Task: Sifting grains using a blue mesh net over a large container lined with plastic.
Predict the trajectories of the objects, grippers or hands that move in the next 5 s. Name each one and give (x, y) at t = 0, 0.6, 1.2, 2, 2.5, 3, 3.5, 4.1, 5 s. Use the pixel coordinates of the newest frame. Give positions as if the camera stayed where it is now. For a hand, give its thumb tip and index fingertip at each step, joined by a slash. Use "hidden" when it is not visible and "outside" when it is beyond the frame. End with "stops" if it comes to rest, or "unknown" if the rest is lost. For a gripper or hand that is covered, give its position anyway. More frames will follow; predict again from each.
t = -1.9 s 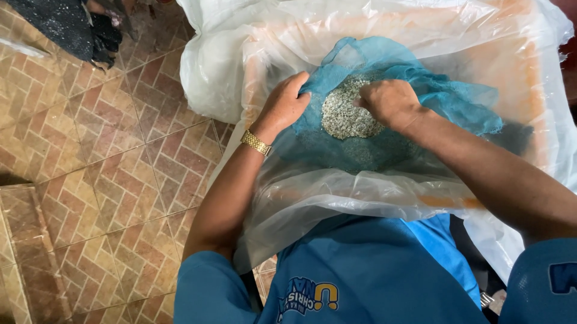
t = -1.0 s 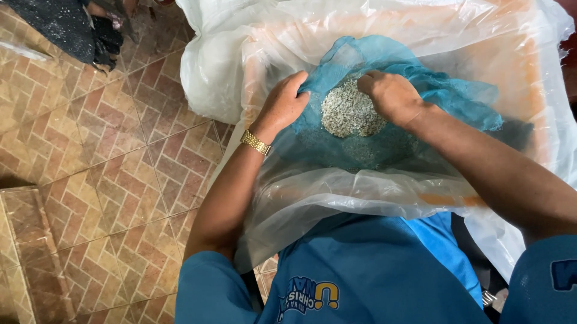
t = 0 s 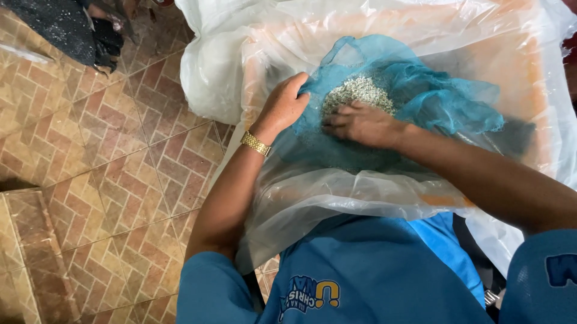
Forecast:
left hand: (307, 94)/(305, 77) (308, 94)/(305, 75) (308, 93)/(305, 75) (307, 93)/(308, 80) (307, 93)/(306, 75) (307, 93)/(305, 75) (305, 93)/(296, 93) (307, 94)/(309, 85) (307, 93)/(309, 80)
right hand: (342, 139)/(329, 134) (362, 115)/(364, 108) (367, 92)/(368, 88) (369, 100)/(373, 97) (369, 92)/(375, 89) (363, 106)/(364, 104) (360, 94)/(372, 89) (373, 126)/(377, 113) (388, 92)/(393, 86)

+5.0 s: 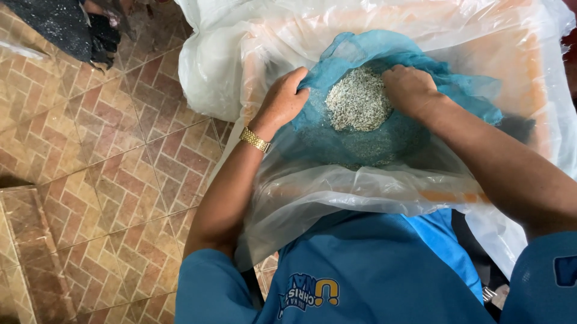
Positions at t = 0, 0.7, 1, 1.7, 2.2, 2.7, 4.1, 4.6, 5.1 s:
left hand: (306, 89)/(308, 76) (304, 89)/(294, 88) (303, 89)/(295, 89) (304, 89)/(295, 88) (306, 90)/(307, 84) (307, 90)/(305, 71) (306, 88)/(302, 91) (307, 89)/(308, 80) (307, 88)/(308, 78)
right hand: (387, 88)/(392, 82) (369, 82)/(381, 84) (369, 86)/(380, 86) (377, 79)/(376, 85) (352, 129)/(351, 114) (350, 103)/(354, 95) (355, 91)/(355, 90) (344, 113)/(335, 94) (353, 109)/(354, 107)

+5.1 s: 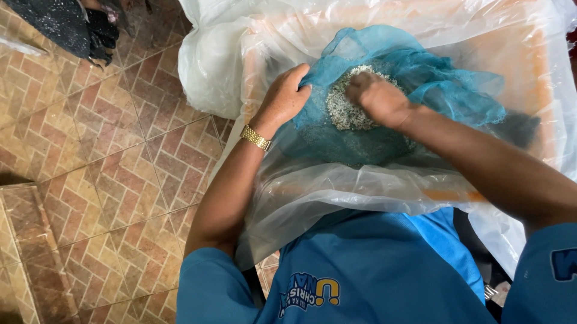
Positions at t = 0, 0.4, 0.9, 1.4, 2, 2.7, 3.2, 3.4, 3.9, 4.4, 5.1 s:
left hand: (309, 85)/(310, 74) (305, 85)/(296, 84) (306, 85)/(296, 84) (306, 85)/(297, 84) (309, 85)/(308, 68) (308, 86)/(308, 69) (308, 86)/(309, 76) (308, 86)/(309, 72) (307, 85)/(307, 82) (306, 85)/(297, 86) (304, 85)/(296, 85)
right hand: (355, 107)/(356, 104) (360, 82)/(357, 85) (349, 93)/(359, 87) (347, 93)/(362, 91) (349, 110)/(368, 99) (357, 94)/(369, 99) (360, 88)/(360, 87) (360, 91)/(362, 94) (350, 106)/(354, 101) (356, 96)/(346, 79) (389, 89)/(354, 75)

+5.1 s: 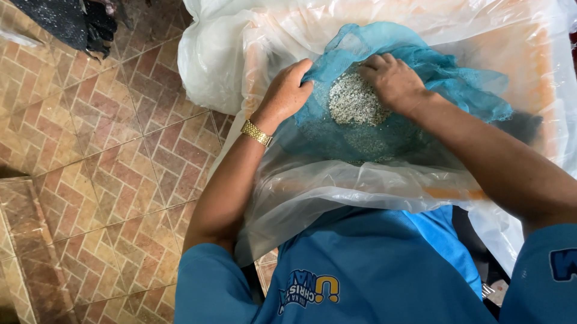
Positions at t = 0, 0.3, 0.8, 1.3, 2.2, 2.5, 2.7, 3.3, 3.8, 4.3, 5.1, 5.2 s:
left hand: (308, 81)/(299, 81) (307, 81)/(299, 81) (310, 84)/(312, 68) (310, 83)/(309, 64) (311, 83)/(311, 69) (311, 84)/(311, 75) (311, 84)/(310, 80) (312, 83)/(309, 65) stops
right hand: (392, 87)/(357, 72) (399, 94)/(378, 87) (359, 88)/(364, 83) (358, 87)/(368, 79) (393, 90)/(395, 89) (384, 95)/(385, 97) (370, 89)/(374, 88) (380, 94)/(383, 80) (371, 96)/(376, 92) (362, 95)/(379, 78) (365, 92)/(374, 92) (364, 91)/(375, 93)

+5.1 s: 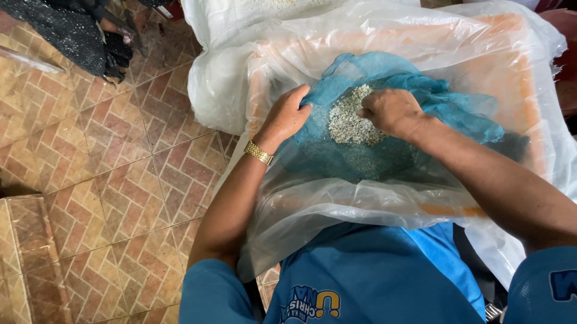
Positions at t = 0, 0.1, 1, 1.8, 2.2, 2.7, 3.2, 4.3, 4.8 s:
blue mesh net: (375, 115) (374, 115) (374, 114) (375, 113) (374, 113) (373, 112) (373, 113) (364, 116) (371, 100)
pile of pale grains: (356, 115) (357, 115) (356, 116) (356, 118) (356, 117) (353, 116) (354, 116) (363, 118) (360, 100)
left hand: (309, 106)/(308, 89) (309, 105)/(308, 88) (309, 105)/(310, 93) (310, 103)/(308, 86) (309, 104)/(308, 87) (309, 104)/(309, 87) (307, 104)/(309, 90) (307, 146)/(301, 133) (319, 110)/(308, 95)
right hand: (361, 112)/(369, 112) (360, 112)/(370, 113) (366, 127)/(374, 105) (359, 107)/(361, 102) (365, 110)/(367, 114) (363, 120)/(368, 122) (360, 125)/(379, 129) (421, 123)/(405, 61) (436, 88)/(421, 70)

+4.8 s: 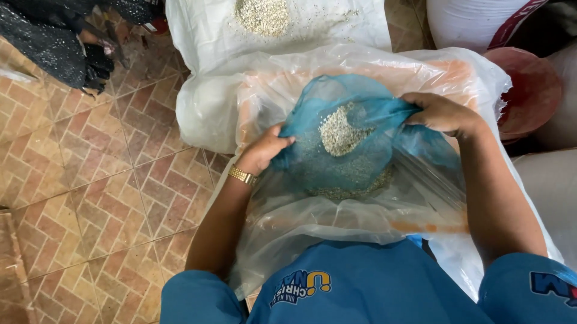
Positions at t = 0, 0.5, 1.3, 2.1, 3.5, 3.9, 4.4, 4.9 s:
blue mesh net: (352, 131) (360, 120) (342, 129) (348, 120) (348, 121) (336, 129) (348, 129) (352, 123)
pile of pale grains: (343, 131) (346, 121) (335, 121) (332, 127) (329, 128) (331, 128) (336, 130) (330, 127)
left hand: (306, 140)/(295, 124) (311, 145)/(299, 130) (307, 139)/(306, 120) (307, 137)/(305, 126) (311, 136)/(304, 129) (300, 122)/(301, 116) (301, 134)/(297, 129) (305, 137)/(304, 127)
right hand: (407, 122)/(394, 106) (407, 105)/(392, 78) (377, 122)/(382, 111) (384, 113)/(374, 100) (388, 110)/(374, 94) (367, 126)/(369, 121) (386, 121)/(372, 116) (397, 110)/(383, 105)

